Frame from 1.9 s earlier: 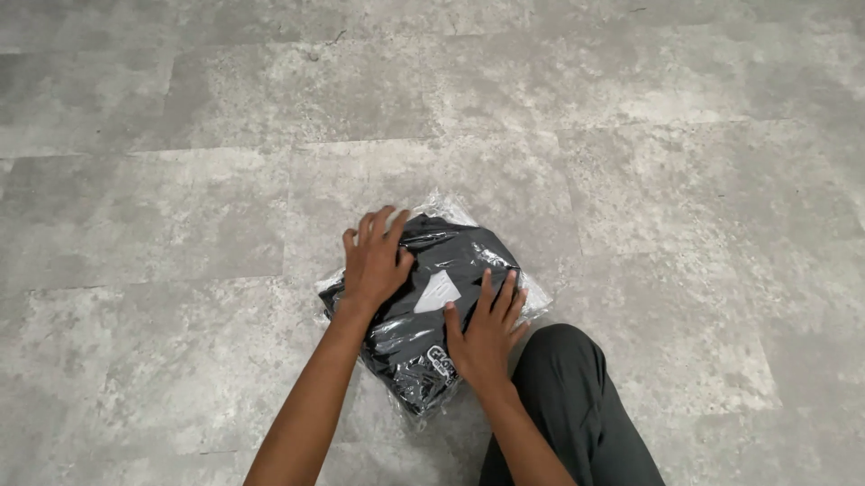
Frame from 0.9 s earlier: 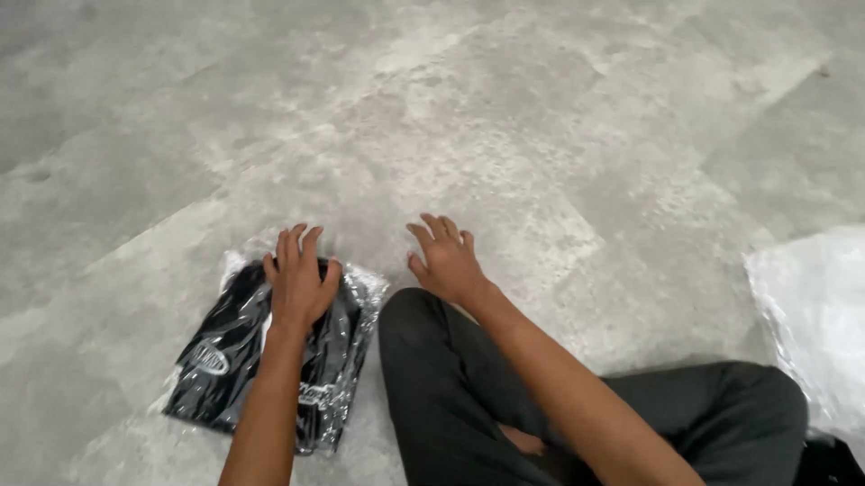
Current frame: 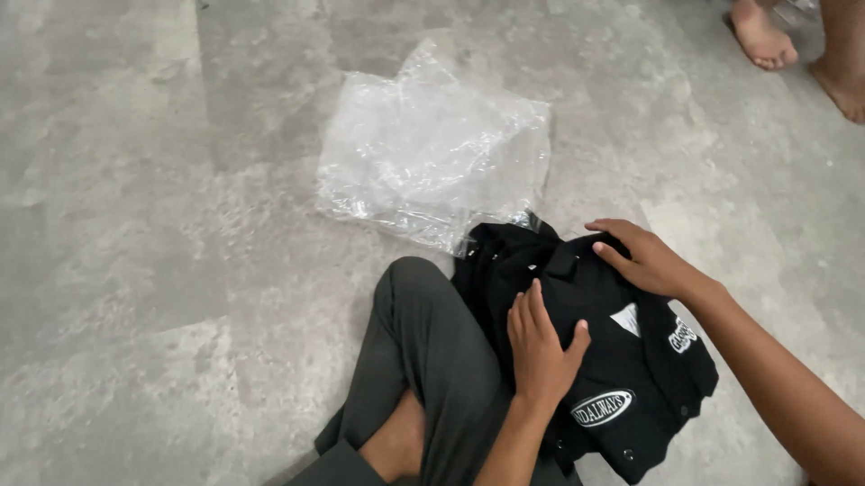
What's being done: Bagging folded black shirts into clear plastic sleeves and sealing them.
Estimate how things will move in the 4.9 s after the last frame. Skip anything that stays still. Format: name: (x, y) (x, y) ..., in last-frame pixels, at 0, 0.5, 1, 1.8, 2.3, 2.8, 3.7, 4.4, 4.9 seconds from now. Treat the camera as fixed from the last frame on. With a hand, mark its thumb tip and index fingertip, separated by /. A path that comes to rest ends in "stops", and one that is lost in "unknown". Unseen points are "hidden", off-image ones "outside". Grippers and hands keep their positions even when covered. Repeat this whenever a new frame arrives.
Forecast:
folded black shirt with white patches: (624, 348) (623, 340) (614, 338) (621, 331) (618, 333) (622, 336) (605, 289) (397, 221) (187, 338)
left hand: (582, 327)/(536, 285) (583, 288)/(541, 244) (584, 315)/(523, 312) (585, 306)/(520, 287) (618, 333)/(527, 295) (567, 320)/(524, 313) (544, 275)/(508, 266) (300, 228)/(276, 221) (58, 387)/(30, 389)
right hand: (602, 248)/(590, 227) (619, 269)/(647, 235) (623, 270)/(652, 260) (628, 309)/(654, 250) (623, 312)/(652, 256) (652, 290)/(639, 284) (642, 250)/(644, 227) (411, 175)/(417, 156) (158, 292)/(168, 266)

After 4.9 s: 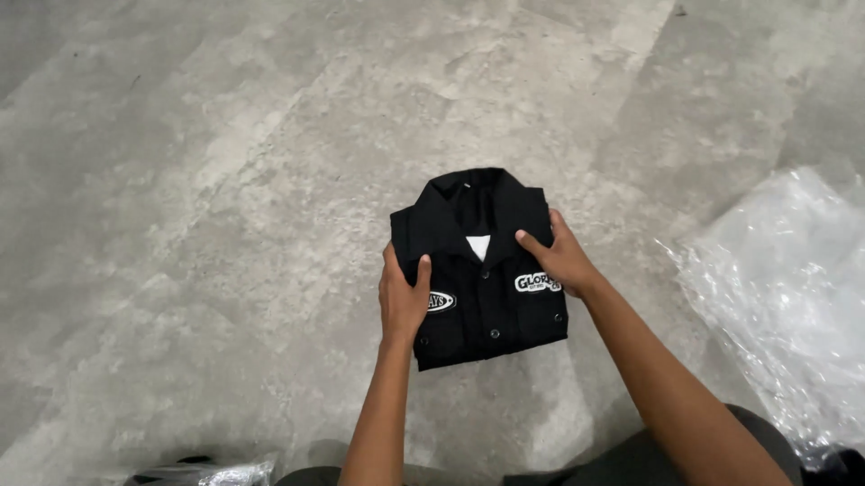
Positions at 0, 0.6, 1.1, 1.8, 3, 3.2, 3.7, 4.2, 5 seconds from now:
folded black shirt with white patches: (481, 273) (451, 295) (458, 297) (519, 306) (576, 296) stops
clear plastic sleeve: hidden hidden hidden (847, 322) (402, 302) (377, 324) (375, 326) (364, 333) (357, 351)
left hand: (425, 256)/(399, 237) (441, 294)/(418, 255) (461, 297)/(442, 257) (647, 284)/(648, 268) (300, 300)/(293, 294) (285, 298)/(253, 296) (295, 303)/(298, 300) (279, 321)/(288, 320) (246, 333)/(214, 324)
right hand: (516, 233)/(528, 214) (448, 289)/(466, 246) (470, 290)/(489, 247) (700, 314)/(716, 291) (442, 322)/(420, 332) (423, 340)/(404, 350) (435, 359)/(424, 340) (372, 424)/(367, 461) (436, 433)/(434, 438)

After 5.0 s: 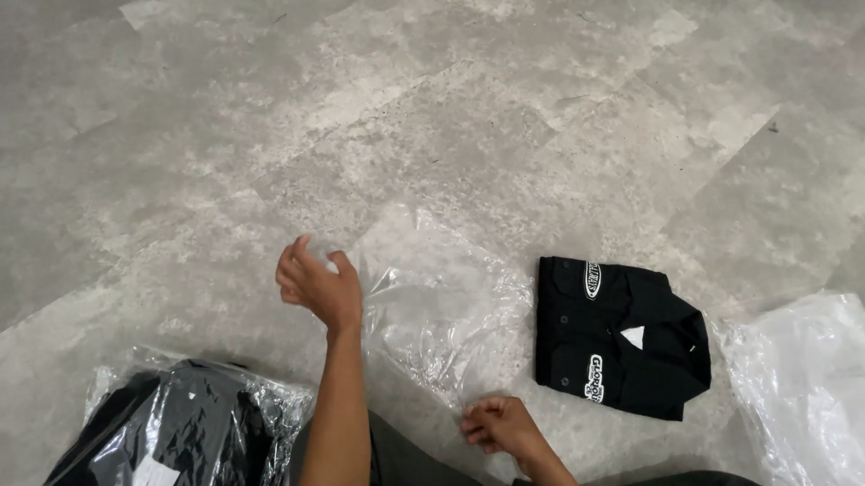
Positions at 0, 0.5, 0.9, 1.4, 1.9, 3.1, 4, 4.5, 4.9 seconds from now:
folded black shirt with white patches: (619, 336) (619, 336) (619, 336) (619, 336) (619, 336) (598, 348) (612, 327) (611, 324) (615, 335)
clear plastic sleeve: (435, 304) (408, 330) (422, 323) (424, 315) (413, 293) (416, 295) (406, 301) (414, 292) (423, 279)
left hand: (333, 258)/(312, 238) (366, 244)/(363, 240) (374, 235)/(363, 220) (372, 240)/(386, 210) (471, 310)/(474, 288) (483, 324)/(479, 300) (477, 326)/(471, 300) (480, 324)/(477, 297) (479, 319)/(475, 291)
right hand: (471, 412)/(465, 417) (507, 302)/(514, 284) (494, 313)/(502, 298) (519, 304)/(518, 288) (522, 308)/(526, 286) (609, 328)/(608, 297) (599, 349)/(600, 313) (587, 352)/(594, 289) (588, 347)/(628, 299)

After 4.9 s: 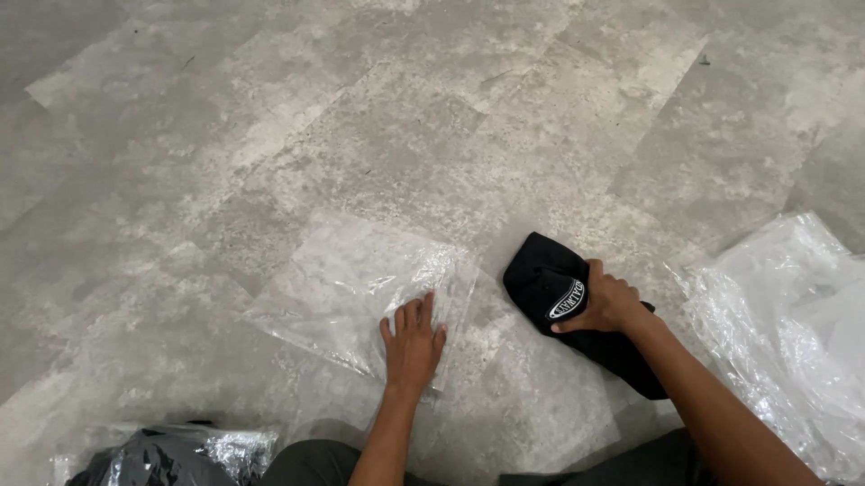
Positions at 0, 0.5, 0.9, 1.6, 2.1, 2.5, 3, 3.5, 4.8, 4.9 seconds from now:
folded black shirt with white patches: (585, 311) (594, 343) (586, 348) (532, 339) (534, 342) (507, 323) (478, 301) (471, 306) (406, 256) (408, 254)
clear plastic sleeve: (370, 297) (385, 286) (403, 261) (398, 259) (405, 255) (417, 251) (400, 236) (406, 244) (419, 262) (420, 260)
left hand: (440, 324)/(432, 297) (450, 343)/(440, 328) (445, 335)/(446, 326) (440, 311)/(444, 304) (454, 306)/(458, 294) (462, 312)/(471, 301) (453, 332)/(386, 331) (461, 317)/(445, 311) (476, 362)/(441, 334) (478, 364)/(437, 336)
right hand: (556, 329)/(589, 273) (564, 367)/(590, 276) (563, 359)/(582, 277) (540, 360)/(546, 285) (530, 350)/(541, 290) (507, 333)/(515, 275) (479, 317)/(494, 258) (492, 337)/(490, 258) (427, 261)/(432, 229) (417, 279)/(425, 233)

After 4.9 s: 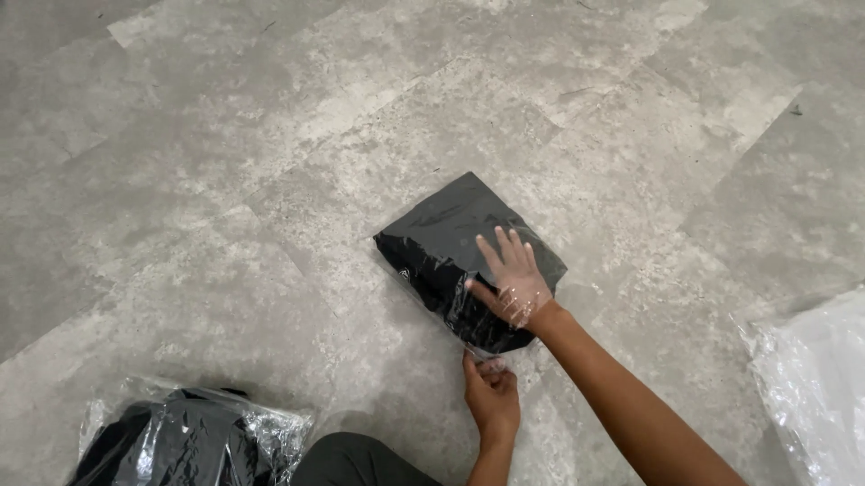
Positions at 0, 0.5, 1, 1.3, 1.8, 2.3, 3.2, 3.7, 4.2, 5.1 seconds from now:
left hand: (511, 381)/(471, 344) (504, 378)/(454, 352) (485, 371)/(436, 344) (477, 357)/(478, 339) (463, 358)/(468, 341) (459, 366)/(469, 351) (460, 384)/(466, 372) (465, 358)/(459, 361) (460, 359)/(450, 353) (440, 351)/(415, 348)
right hand: (467, 285)/(481, 238) (427, 315)/(430, 255) (474, 327)/(478, 291) (459, 320)/(461, 277) (488, 338)/(487, 295) (553, 323)/(548, 316) (551, 367)/(546, 341) (558, 334)/(563, 335) (550, 330)/(555, 326) (554, 319)/(570, 310)

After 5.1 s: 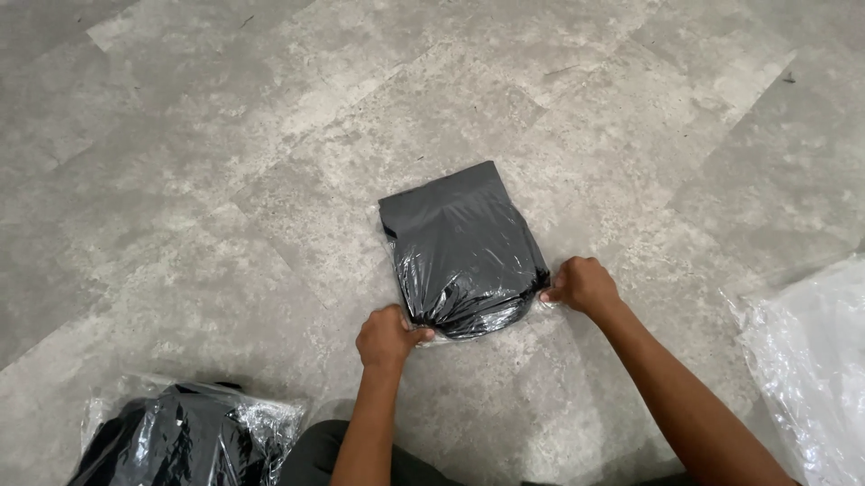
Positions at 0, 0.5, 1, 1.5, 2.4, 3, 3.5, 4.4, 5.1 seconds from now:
folded black shirt with white patches: (462, 250) (468, 253) (467, 264) (470, 261) (470, 261) (468, 260) (471, 261) (471, 264) (495, 291)
clear plastic sleeve: (462, 254) (468, 257) (467, 268) (470, 264) (470, 263) (468, 263) (471, 265) (471, 268) (495, 293)
left hand: (428, 337)/(403, 336) (425, 342)/(410, 333) (411, 341)/(396, 330) (490, 322)/(481, 273) (487, 322)/(478, 274) (485, 302)/(474, 270) (527, 356)/(511, 323) (518, 352)/(510, 325) (503, 344)/(510, 338)
right hand: (544, 301)/(560, 292) (549, 309)/(559, 301) (559, 324)/(560, 317) (494, 321)/(482, 272) (493, 318)/(480, 270) (489, 286)/(480, 266) (476, 228)/(460, 177) (441, 213)/(451, 188) (499, 336)/(475, 281)

